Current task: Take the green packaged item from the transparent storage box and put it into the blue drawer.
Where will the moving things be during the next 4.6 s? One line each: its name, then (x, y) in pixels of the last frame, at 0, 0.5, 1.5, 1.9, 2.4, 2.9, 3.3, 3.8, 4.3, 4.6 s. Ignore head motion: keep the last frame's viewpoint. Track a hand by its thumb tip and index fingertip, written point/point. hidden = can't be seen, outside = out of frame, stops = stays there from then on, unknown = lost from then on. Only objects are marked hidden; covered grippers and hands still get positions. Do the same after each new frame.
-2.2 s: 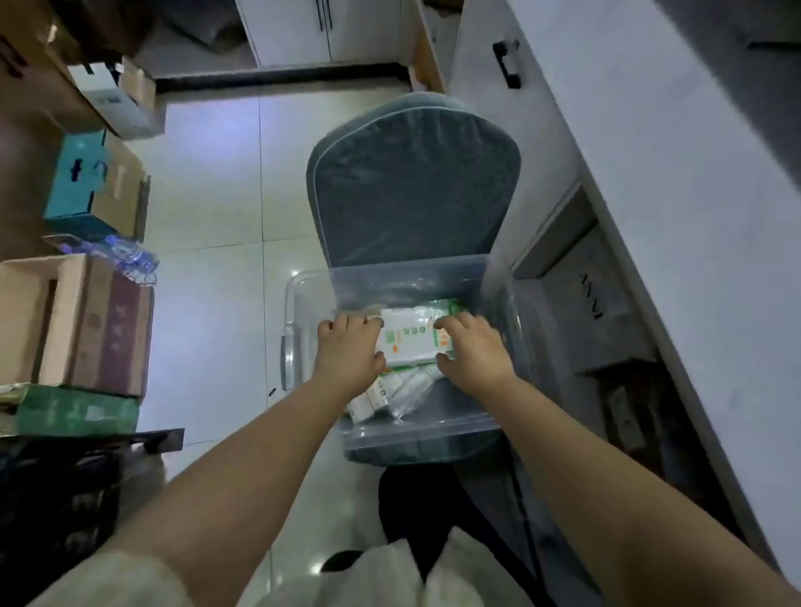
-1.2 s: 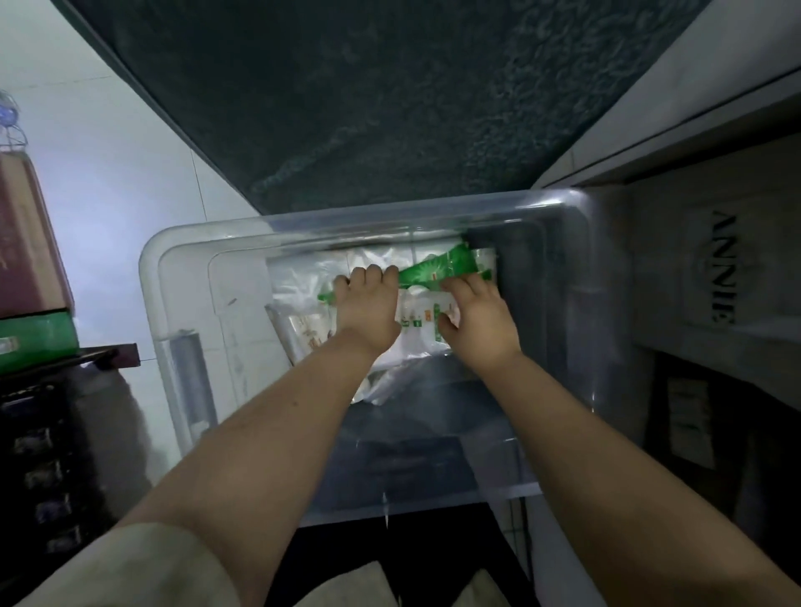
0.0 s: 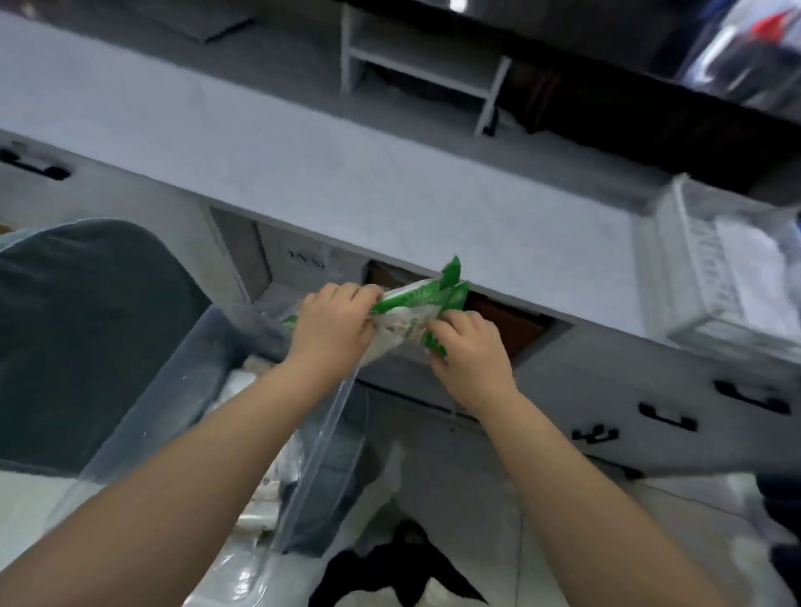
green and white plastic packets: (398, 308) outside outside outside outside outside outside outside stops
left hand: (363, 324)/(372, 300) (741, 370)/(768, 354) outside outside outside outside outside outside outside outside
right hand: (441, 354)/(438, 333) outside outside outside outside outside outside outside outside outside

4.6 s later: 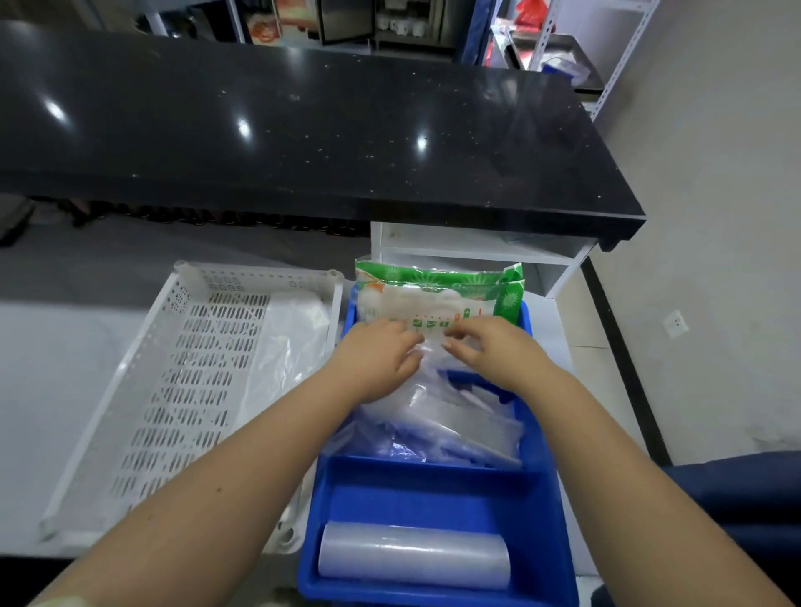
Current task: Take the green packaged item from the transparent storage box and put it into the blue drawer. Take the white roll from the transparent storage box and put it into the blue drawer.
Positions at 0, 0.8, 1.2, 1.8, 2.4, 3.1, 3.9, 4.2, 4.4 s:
left hand: (419, 351)/(419, 339) outside outside outside outside outside outside outside outside
right hand: (442, 343)/(443, 337) outside outside outside outside outside outside outside outside

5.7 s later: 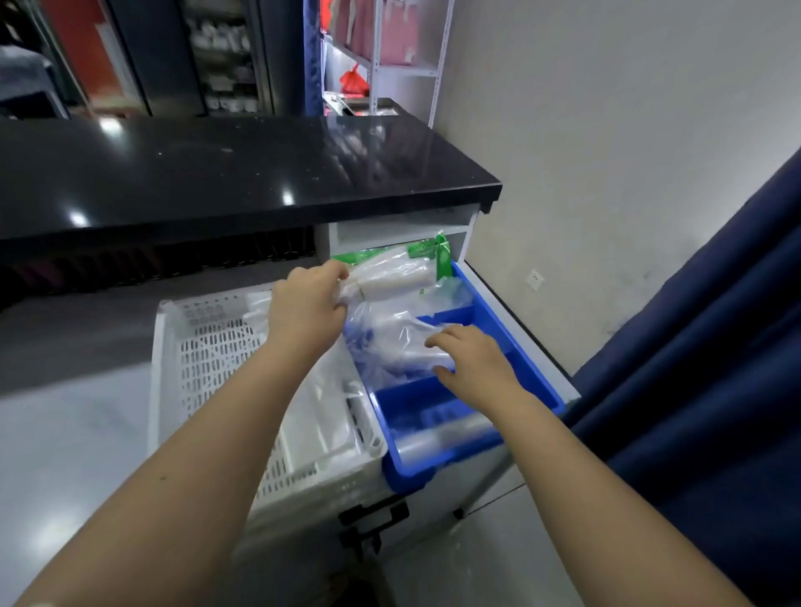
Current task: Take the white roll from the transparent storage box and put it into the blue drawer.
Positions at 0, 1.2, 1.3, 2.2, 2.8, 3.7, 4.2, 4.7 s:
small bundle of folded white bags: (357, 283) (380, 265) (380, 267) (417, 265) (441, 336) (419, 322) stops
loose clear plastic bags: (398, 347) (411, 347) (410, 349) (481, 301) (534, 324) (420, 349) (436, 340) (431, 343)
left hand: (338, 299)/(340, 274) (370, 279)/(368, 258) (370, 281)/(367, 259) (411, 283)/(408, 263) (430, 340)/(437, 322) (398, 312)/(389, 293) (412, 355)/(401, 346) (426, 378)/(423, 369)
right hand: (438, 367)/(430, 343) (414, 360)/(426, 328) (411, 368)/(421, 332) (494, 297)/(493, 291) (556, 313)/(554, 313) (426, 356)/(416, 349) (447, 345)/(434, 332) (442, 359)/(436, 362)

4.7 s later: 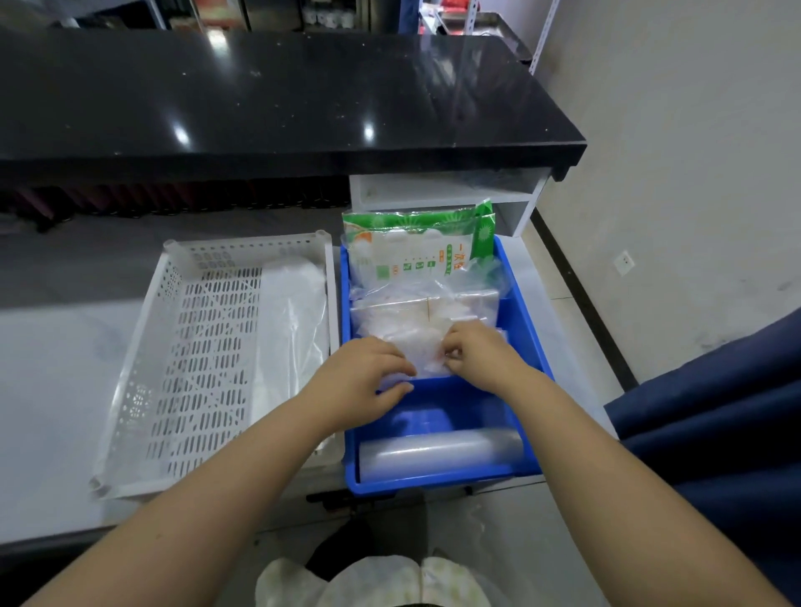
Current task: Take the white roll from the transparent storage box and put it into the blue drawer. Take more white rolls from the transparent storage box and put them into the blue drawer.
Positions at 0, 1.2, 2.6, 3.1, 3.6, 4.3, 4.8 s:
loose clear plastic bags: (419, 348) (436, 365) stops
left hand: (410, 385)/(414, 370) outside outside outside outside outside outside
right hand: (446, 360)/(440, 361) (57, 482)/(32, 466) outside outside outside outside outside

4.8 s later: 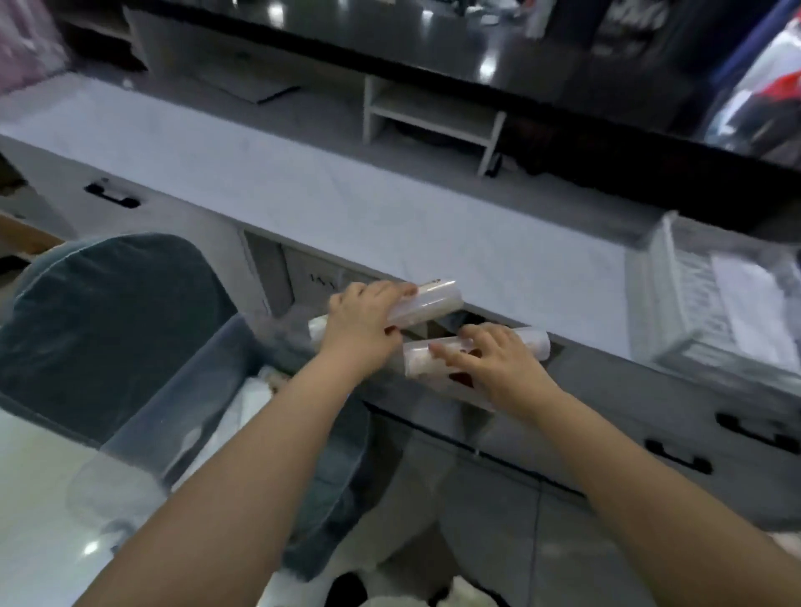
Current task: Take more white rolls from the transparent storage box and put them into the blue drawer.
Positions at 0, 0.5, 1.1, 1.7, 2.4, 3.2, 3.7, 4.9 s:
white roll with printed label: (386, 313) outside outside outside outside outside hidden hidden
white roll with printed label: (476, 352) outside outside outside outside stops
left hand: (393, 331)/(412, 288) outside outside outside outside outside outside (275, 476)/(253, 464)
right hand: (469, 371)/(441, 345) outside outside outside outside outside outside (308, 411)/(283, 402)

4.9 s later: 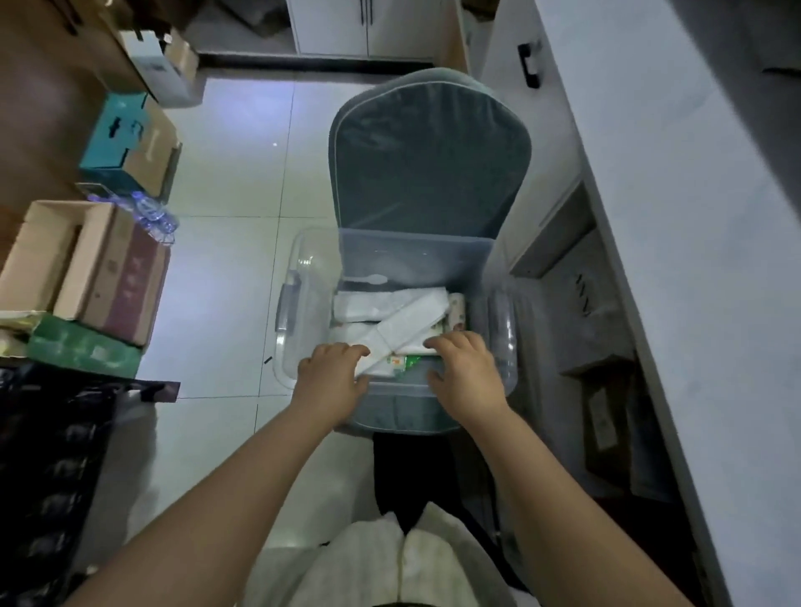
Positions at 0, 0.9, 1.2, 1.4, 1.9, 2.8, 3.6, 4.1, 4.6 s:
long bundles of folded white bags: (394, 319) (390, 317) (386, 330) (388, 326) (431, 253) outside hidden outside hidden
left hand: (365, 376)/(367, 349) (374, 336)/(372, 322) (375, 336)/(382, 328) (374, 329)/(380, 323) (414, 259)/(410, 254) outside unknown
right hand: (434, 372)/(429, 342) (400, 297)/(392, 285) (392, 319)/(394, 302) (400, 311)/(392, 304) (441, 256)/(438, 243) outside unknown

